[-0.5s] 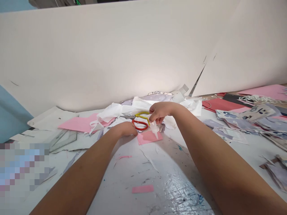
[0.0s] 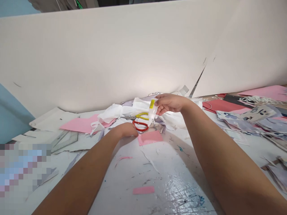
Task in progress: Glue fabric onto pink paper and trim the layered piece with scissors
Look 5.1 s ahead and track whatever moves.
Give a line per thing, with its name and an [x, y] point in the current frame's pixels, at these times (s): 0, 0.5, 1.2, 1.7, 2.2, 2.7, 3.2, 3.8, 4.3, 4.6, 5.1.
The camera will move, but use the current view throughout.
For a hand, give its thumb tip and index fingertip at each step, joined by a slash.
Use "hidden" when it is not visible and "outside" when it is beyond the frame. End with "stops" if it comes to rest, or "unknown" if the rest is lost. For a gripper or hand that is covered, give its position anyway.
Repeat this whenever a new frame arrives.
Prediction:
small translucent glue bottle: [152, 111] [179, 73] [159, 94] [186, 136] [188, 135] stops
white fabric piece: hidden hidden hidden hidden hidden [101, 130] [93, 121] [144, 139] [150, 140] stops
left hand: [135, 136]/[134, 135] [135, 135]/[131, 134] [124, 126]/[124, 125] [113, 104]/[112, 103] [108, 135]/[109, 133] [93, 126]/[94, 128] [81, 116]/[82, 117] [131, 127]/[133, 129] [141, 131]/[140, 131] stops
right hand: [155, 107]/[154, 104] [184, 73]/[179, 79] [158, 105]/[158, 99] [185, 143]/[186, 135] [190, 143]/[200, 123] [183, 170]/[173, 169] [181, 166]/[173, 166] [156, 133]/[158, 135] [161, 133]/[166, 139] [160, 133]/[163, 138] [161, 132]/[162, 137]

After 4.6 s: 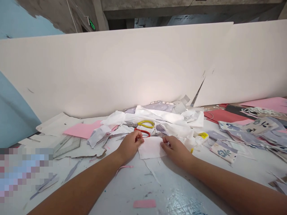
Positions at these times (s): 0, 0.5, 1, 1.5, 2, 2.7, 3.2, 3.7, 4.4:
left hand: [143, 139]/[142, 140] [143, 140]/[143, 140] [143, 142]/[143, 142] [138, 136]/[139, 137] [139, 140]/[140, 141] [137, 139]/[137, 142] [136, 139]/[134, 143] [134, 140]/[132, 143] [136, 136]/[136, 140]
right hand: [163, 142]/[165, 147] [163, 141]/[164, 146] [164, 143]/[165, 146] [164, 144]/[165, 146] [163, 143]/[164, 146] [162, 142]/[164, 145] [161, 142]/[162, 146] [162, 140]/[159, 140] [156, 141]/[157, 139]

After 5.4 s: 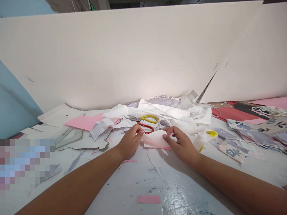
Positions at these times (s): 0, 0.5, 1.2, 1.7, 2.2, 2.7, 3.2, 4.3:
white fabric piece: [156, 139] [154, 145] [157, 146] [158, 146] [157, 138] [159, 139] [160, 140] [160, 142]
left hand: [142, 130]/[143, 134] [142, 136]/[143, 138] [141, 143]/[141, 145] [142, 143]/[142, 145] [144, 130]/[143, 132] [146, 128]/[146, 131] [146, 134]/[147, 130] [146, 135]/[148, 134]
right hand: [166, 134]/[168, 136] [165, 142]/[165, 144] [168, 140]/[163, 145] [171, 140]/[160, 140] [170, 131]/[175, 136] [170, 135]/[174, 139] [171, 138]/[175, 143] [172, 140]/[176, 145]

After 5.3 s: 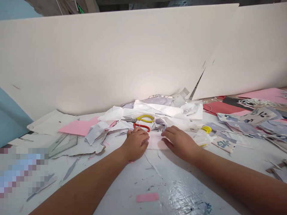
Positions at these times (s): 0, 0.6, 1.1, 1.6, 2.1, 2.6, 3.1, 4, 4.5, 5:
left hand: [146, 141]/[151, 142] [142, 138]/[146, 136] [143, 143]/[148, 138] [144, 142]/[148, 139] [145, 143]/[147, 141] [144, 141]/[146, 137] [143, 139]/[145, 135] [149, 144]/[151, 137] [153, 145]/[154, 138] [151, 146]/[151, 137]

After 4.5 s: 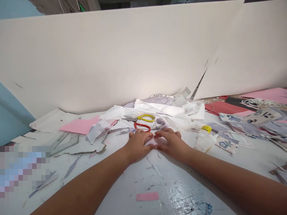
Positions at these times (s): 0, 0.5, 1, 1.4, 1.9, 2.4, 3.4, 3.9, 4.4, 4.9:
left hand: [154, 145]/[155, 137] [152, 145]/[151, 137] [147, 145]/[148, 136] [147, 141]/[148, 134] [150, 145]/[151, 138] [145, 146]/[146, 137] [144, 141]/[147, 136] [145, 140]/[147, 136] [146, 146]/[146, 137] [143, 135]/[143, 129]
right hand: [156, 145]/[155, 139] [159, 146]/[158, 135] [164, 147]/[162, 136] [163, 142]/[161, 135] [160, 146]/[158, 138] [166, 146]/[164, 137] [163, 141]/[162, 137] [163, 141]/[161, 135] [163, 146]/[162, 137] [162, 140]/[160, 135]

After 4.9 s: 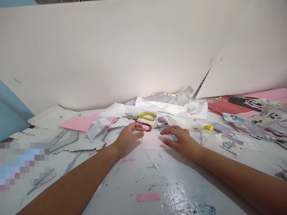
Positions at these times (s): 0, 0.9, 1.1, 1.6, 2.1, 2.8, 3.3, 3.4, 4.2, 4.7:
small pink paper rectangle: hidden hidden hidden hidden hidden [157, 138] [156, 150] [156, 149] [156, 147] [158, 140]
white fabric piece: [153, 140] [156, 141] [156, 141] [155, 140] [158, 139] [157, 135] [156, 152] [157, 151] [157, 149] [158, 142]
left hand: [144, 134]/[144, 128] [148, 145]/[148, 134] [146, 145]/[146, 134] [145, 141]/[146, 140] [148, 143]/[146, 148] [144, 129]/[147, 136] [146, 130]/[148, 133] [150, 138]/[149, 134] [148, 153]/[149, 132] [150, 142]/[144, 131]
right hand: [164, 139]/[161, 135] [165, 146]/[164, 136] [167, 146]/[165, 136] [170, 149]/[168, 151] [170, 143]/[168, 146] [170, 132]/[170, 136] [167, 134]/[167, 136] [167, 133]/[169, 133] [165, 136]/[167, 131] [166, 131]/[167, 135]

